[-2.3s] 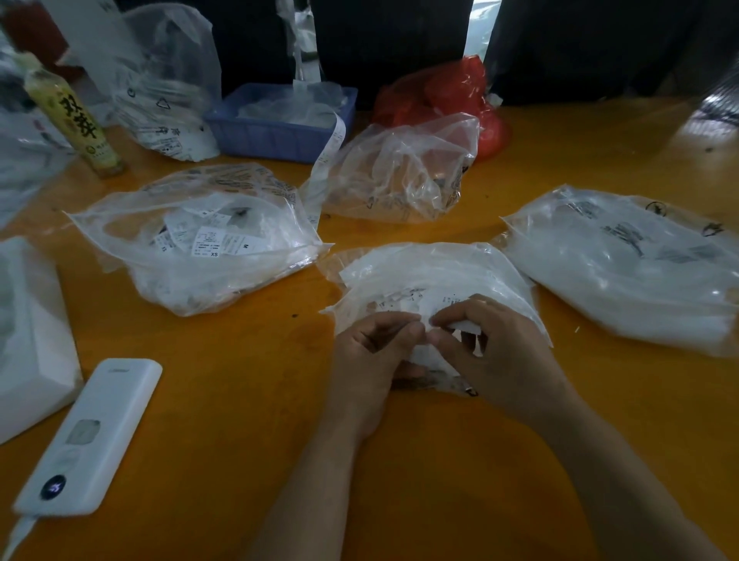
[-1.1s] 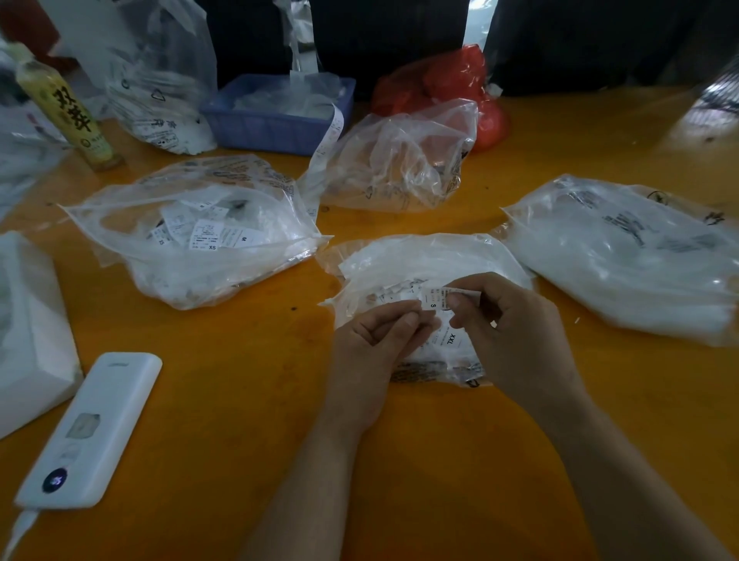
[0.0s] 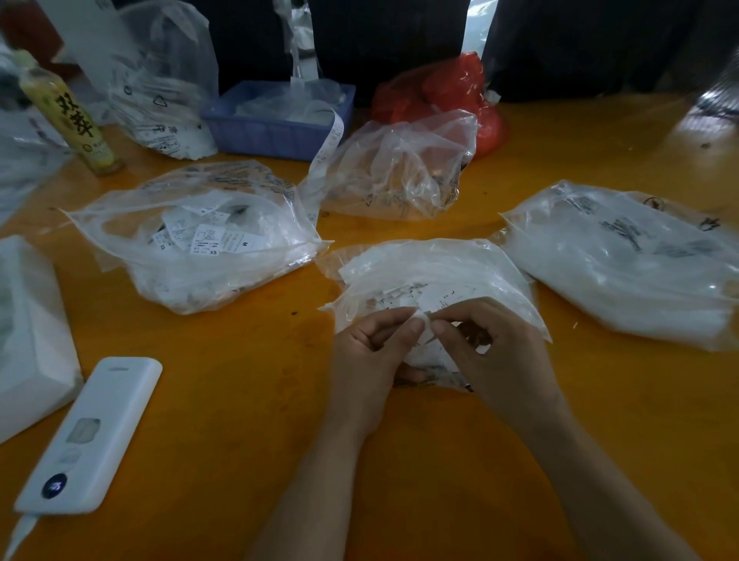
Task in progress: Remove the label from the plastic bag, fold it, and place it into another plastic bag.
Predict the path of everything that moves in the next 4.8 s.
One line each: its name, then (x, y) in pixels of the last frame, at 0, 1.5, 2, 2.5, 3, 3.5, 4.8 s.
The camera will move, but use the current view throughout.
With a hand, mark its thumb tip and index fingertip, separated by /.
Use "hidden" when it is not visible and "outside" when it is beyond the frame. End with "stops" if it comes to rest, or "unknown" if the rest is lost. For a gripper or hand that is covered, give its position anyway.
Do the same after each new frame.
small clear plastic pouch: hidden hidden hidden (618, 235) (437, 336) (425, 340) (417, 343)
left hand: (416, 318)/(415, 306) (369, 261)/(382, 277) (418, 314)/(429, 329) (410, 310)/(424, 329) (415, 326)/(417, 322) (411, 320)/(413, 310) (405, 326)/(414, 315)
right hand: (437, 324)/(433, 317) (605, 244)/(611, 272) (626, 242)/(626, 254) (642, 209)/(619, 229) (463, 311)/(449, 318) (439, 330)/(443, 333) (449, 326)/(474, 304)

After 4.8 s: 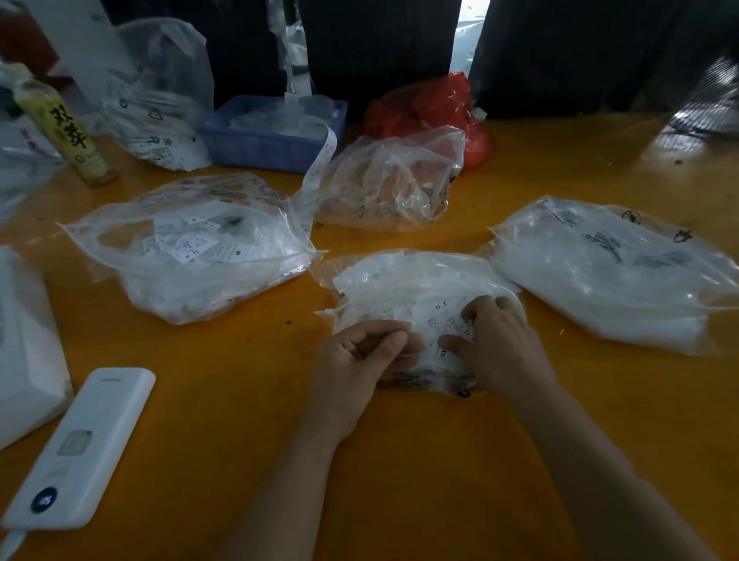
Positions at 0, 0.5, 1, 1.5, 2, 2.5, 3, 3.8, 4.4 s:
white printed label: (453, 325) (463, 309) (430, 315) (434, 319) (422, 322) (409, 357) (228, 265) (233, 254) (237, 245)
small clear plastic pouch: (410, 350) (409, 356) (410, 356) (410, 356) (409, 356) (409, 363) (231, 270) hidden hidden
left hand: (399, 334)/(407, 323) (407, 331)/(411, 325) (410, 338)/(411, 330) (408, 332)/(412, 323) (407, 337)/(409, 324) (403, 333)/(408, 322) (227, 246)/(228, 248) (212, 220)/(215, 214) (446, 309)/(429, 298)
right hand: (440, 333)/(464, 312) (458, 308)/(469, 309) (437, 319)/(439, 310) (438, 322)/(438, 313) (435, 318)/(438, 290) (424, 343)/(421, 323) (455, 320)/(450, 303) (429, 325)/(451, 290) (451, 305)/(461, 292)

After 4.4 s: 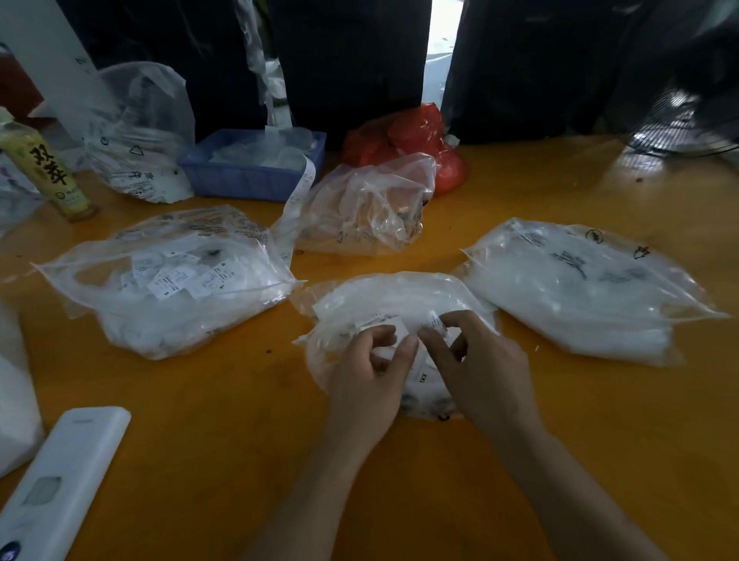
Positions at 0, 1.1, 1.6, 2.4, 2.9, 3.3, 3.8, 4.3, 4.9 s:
white printed label: (406, 347) (405, 363) (390, 360) (398, 358) (438, 351) (435, 331) (431, 323) (414, 337) (421, 344)
small clear plastic pouch: hidden hidden (576, 275) (404, 370) (400, 370) (402, 373) (411, 382) stops
left hand: (417, 334)/(404, 322) (386, 354)/(398, 344) (393, 353)/(400, 343) (380, 338)/(407, 341) (389, 345)/(391, 339) (401, 353)/(397, 344) (416, 366)/(417, 357) (415, 366)/(419, 359) (418, 365)/(422, 360)
right hand: (423, 329)/(435, 315) (579, 296)/(575, 300) (589, 244)/(577, 264) (410, 350)/(413, 353) (450, 354)/(448, 341) (438, 335)/(441, 337) (427, 331)/(426, 317) (417, 338)/(412, 328) (431, 342)/(420, 333)

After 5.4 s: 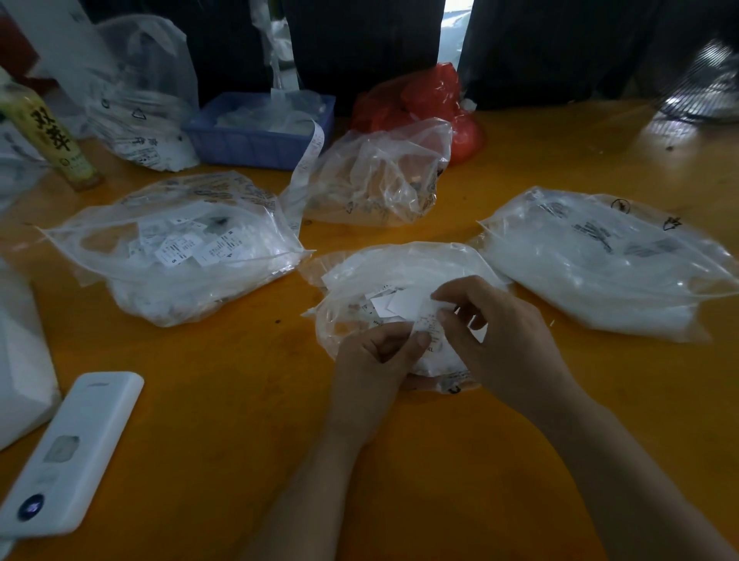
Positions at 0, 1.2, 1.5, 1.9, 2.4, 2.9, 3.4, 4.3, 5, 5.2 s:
white printed label: (427, 325) (232, 235) (186, 238) stops
white printed label: hidden hidden hidden hidden hidden hidden hidden (453, 327) (439, 300) (422, 305)
small clear plastic pouch: (425, 349) (232, 240) (189, 242) hidden hidden hidden hidden hidden hidden hidden
small clear plastic pouch: hidden hidden hidden hidden hidden (473, 317) (406, 337) (402, 345) stops
left hand: (424, 332)/(432, 324) (213, 243)/(191, 225) (169, 231)/(148, 227) (392, 299)/(398, 299) (414, 324)/(424, 327) (392, 312)/(405, 318) (387, 318)/(391, 317) (393, 332)/(401, 322) (398, 334)/(407, 321) (399, 333)/(408, 320)
right hand: (441, 314)/(435, 293) (464, 292)/(458, 285) (466, 299)/(459, 295) (506, 272)/(502, 274) (612, 252)/(603, 271) (487, 298)/(476, 317) (439, 312)/(436, 306) (460, 324)/(471, 308) (447, 304)/(443, 295) (427, 307)/(427, 300)

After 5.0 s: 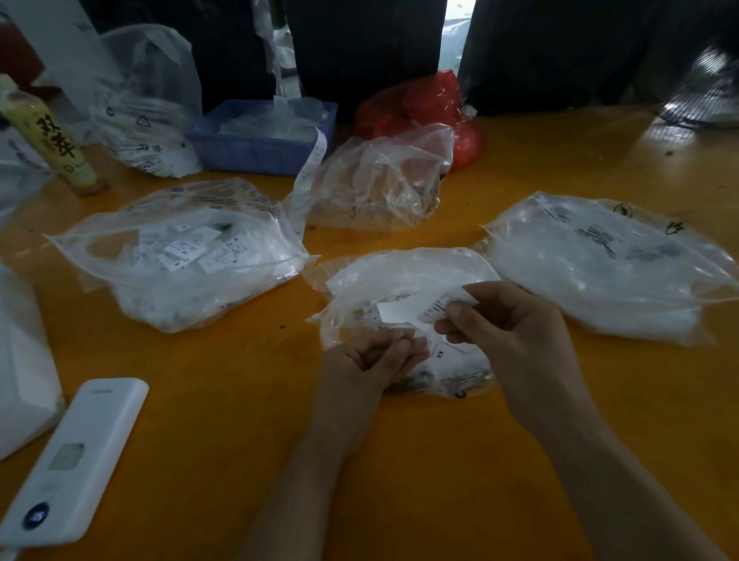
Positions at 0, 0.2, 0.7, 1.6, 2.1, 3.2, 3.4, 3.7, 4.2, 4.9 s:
white printed label: (446, 305) (428, 310) (432, 310) (429, 310) (427, 309) (424, 308) (422, 311) (421, 315) (426, 323) (434, 335)
right hand: (454, 309)/(450, 300) (434, 312)/(433, 305) (437, 307)/(436, 306) (434, 306)/(434, 302) (433, 306)/(434, 299) (430, 306)/(429, 299) (429, 309)/(427, 302) (429, 312)/(428, 305) (435, 318)/(432, 312) (444, 323)/(438, 326)

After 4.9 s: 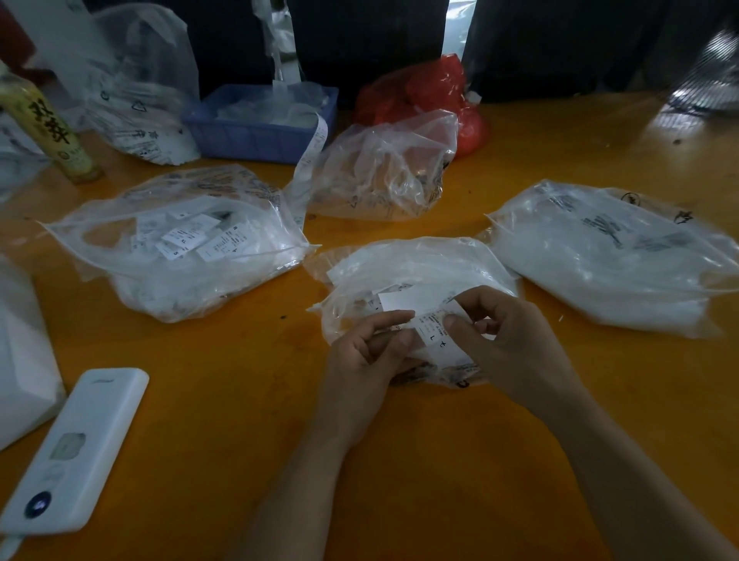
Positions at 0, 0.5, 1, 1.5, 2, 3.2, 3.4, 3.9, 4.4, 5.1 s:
white printed label: (439, 325) (437, 333) (423, 334) (418, 340) (251, 254) (178, 234) stops
white printed label: hidden hidden hidden hidden hidden (413, 305) (403, 325) (403, 337) (411, 349) (407, 346)
small clear plastic pouch: (417, 347) (414, 349) (420, 346) (416, 346) (254, 260) hidden hidden hidden hidden hidden
small clear plastic pouch: hidden hidden hidden hidden hidden hidden hidden hidden (535, 277) (420, 352)
left hand: (408, 326)/(408, 310) (398, 320)/(406, 314) (409, 319)/(407, 309) (409, 320)/(407, 311) (254, 254)/(245, 232) (419, 291)/(409, 281) (401, 303)/(391, 285) (405, 320)/(416, 304) (384, 308)/(428, 313) (399, 308)/(415, 313)
right hand: (448, 314)/(443, 316) (446, 324)/(443, 324) (429, 319)/(440, 298) (435, 322)/(432, 312) (448, 300)/(443, 302) (485, 280)/(477, 283) (611, 229)/(609, 239) (605, 234)/(618, 256) (552, 270)/(541, 293) (411, 351)/(412, 357)

